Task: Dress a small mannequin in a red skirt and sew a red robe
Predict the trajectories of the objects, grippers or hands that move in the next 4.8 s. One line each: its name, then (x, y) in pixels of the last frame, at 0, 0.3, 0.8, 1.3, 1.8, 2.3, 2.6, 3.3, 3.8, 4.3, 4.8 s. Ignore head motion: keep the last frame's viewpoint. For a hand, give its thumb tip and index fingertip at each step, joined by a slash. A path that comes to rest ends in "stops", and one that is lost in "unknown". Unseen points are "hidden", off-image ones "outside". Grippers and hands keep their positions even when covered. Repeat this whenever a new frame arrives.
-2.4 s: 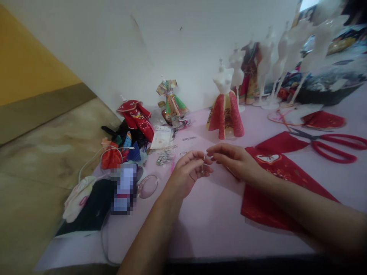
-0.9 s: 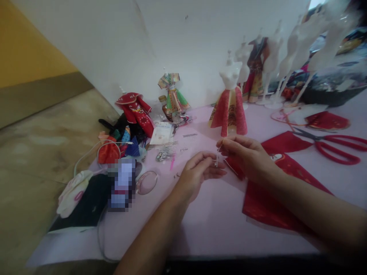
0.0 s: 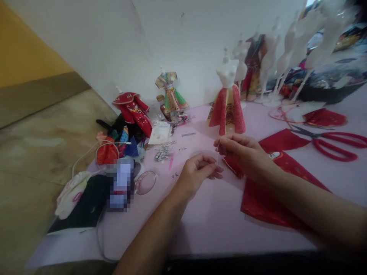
thin white strip: (218, 151) (219, 151) (223, 145) (229, 138) (235, 137) (238, 134) (238, 133) (236, 134) (235, 136) stops
left hand: (218, 165)/(214, 165) (216, 165)/(214, 165) (216, 164)/(214, 165) (211, 162)/(209, 163) (179, 159)/(181, 159) (176, 160)/(177, 161) (176, 157)/(179, 157) (174, 152)/(177, 151) (175, 154)/(178, 150) (177, 148)/(178, 147) (175, 152)/(180, 147)
right hand: (221, 140)/(218, 146) (221, 139)/(219, 146) (227, 133)/(226, 137) (233, 127)/(230, 129) (237, 125)/(238, 122) (239, 123)/(241, 120) (239, 121)/(241, 121) (238, 122)/(237, 123) (236, 124)/(236, 125) (235, 125)/(234, 126) (234, 126)/(232, 127)

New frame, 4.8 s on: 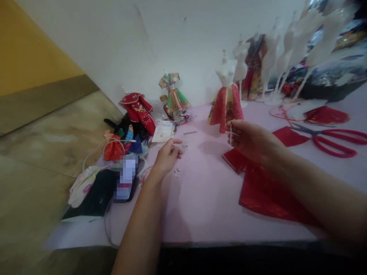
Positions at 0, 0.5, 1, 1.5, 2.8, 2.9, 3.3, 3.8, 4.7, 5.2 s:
thin white strip: (231, 134) (230, 135) (231, 134) (235, 125) (363, 91) (363, 91) (357, 95) (315, 148) (277, 146) (275, 145)
small red satin robe with pink lining: (272, 180) (272, 180) (272, 180) (272, 180) (279, 182) (286, 180) (299, 184) (283, 185) (290, 185) (290, 185)
left hand: (177, 149)/(181, 144) (180, 153)/(181, 148) (178, 149)/(178, 149) (200, 148)/(200, 147) (306, 125)/(303, 130) (312, 126)/(308, 131) (291, 165)/(288, 171) (261, 167)/(260, 163) (272, 160)/(275, 163) (274, 160)/(275, 161)
right hand: (231, 123)/(230, 123) (230, 124)/(227, 123) (230, 124)/(228, 125) (237, 114)/(232, 123) outside/(360, 82) outside/(358, 83) outside/(357, 82) (316, 118)/(309, 126) (281, 134)/(274, 134) (282, 133)/(275, 133)

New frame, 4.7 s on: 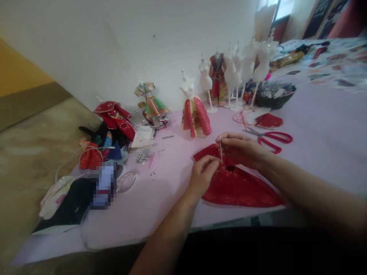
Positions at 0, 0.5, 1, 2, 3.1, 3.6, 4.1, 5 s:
thin white strip: (221, 150) (221, 150) (227, 157) (222, 161) (221, 167) stops
left hand: (219, 161)/(222, 163) (221, 161)/(223, 162) (213, 160)/(214, 159) (214, 162)/(217, 159) (216, 163)/(217, 160) (219, 164)/(218, 160) (222, 167)/(218, 159) (216, 161)/(214, 158)
right hand: (222, 142)/(219, 141) (223, 141)/(220, 141) (224, 150)/(221, 149) (227, 163)/(211, 156) (226, 165)/(209, 155) (226, 166)/(210, 155) (225, 167)/(212, 159) (230, 167)/(211, 153)

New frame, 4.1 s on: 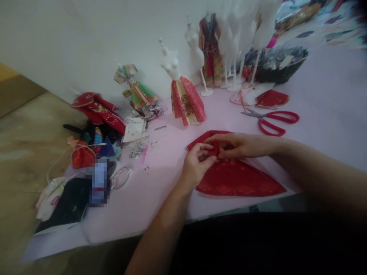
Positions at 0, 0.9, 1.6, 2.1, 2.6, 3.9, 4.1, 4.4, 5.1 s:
left hand: (217, 158)/(212, 149) (209, 151)/(208, 148) (216, 154)/(208, 149) (216, 154)/(208, 149) (212, 150)/(205, 147) stops
right hand: (219, 158)/(205, 150) (224, 158)/(204, 143) (225, 157)/(204, 143) (225, 158)/(206, 146) (225, 158)/(203, 142) (221, 158)/(204, 145) (221, 159)/(203, 146) (221, 159)/(202, 145) (222, 157)/(203, 142)

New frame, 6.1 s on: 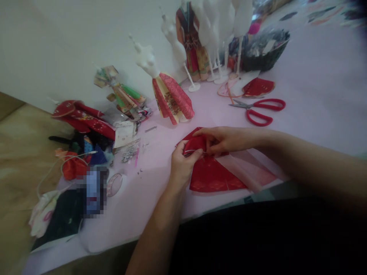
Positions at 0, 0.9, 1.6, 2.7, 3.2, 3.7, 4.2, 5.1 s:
small red satin robe with pink lining: (218, 165) (217, 165) (217, 166) (210, 170) (209, 172) (213, 172) (216, 167) (213, 170)
left hand: (204, 149)/(196, 143) (202, 148)/(193, 144) (197, 144)/(193, 144) (191, 147)/(187, 141) (185, 146)/(182, 142) (194, 148)/(191, 137) (189, 140)/(196, 141) (192, 142)/(195, 141)
right hand: (209, 156)/(190, 143) (204, 154)/(190, 140) (209, 148)/(192, 138) (194, 149)/(194, 145) (201, 144)/(194, 144) (198, 141)/(196, 143) (200, 132)/(200, 136) (198, 143)/(204, 146)

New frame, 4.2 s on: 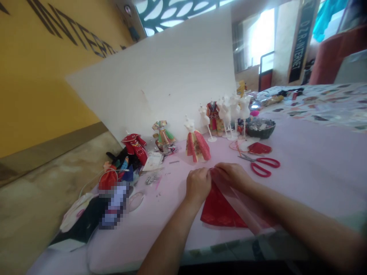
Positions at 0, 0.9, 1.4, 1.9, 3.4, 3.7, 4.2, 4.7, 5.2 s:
left hand: (208, 173)/(213, 175) (210, 176)/(212, 177) (212, 177)/(212, 178) (209, 176)/(208, 178) (207, 175)/(206, 177) (204, 173)/(204, 177) (211, 175)/(213, 175) (210, 175)/(210, 180) (206, 174)/(207, 178)
right hand: (217, 169)/(216, 173) (214, 177)/(218, 182) (216, 180)/(216, 180) (215, 174)/(217, 174) (218, 175)/(218, 173) (218, 171)/(218, 170) (214, 175)/(215, 175) (214, 174)/(218, 175) (213, 174)/(216, 171)

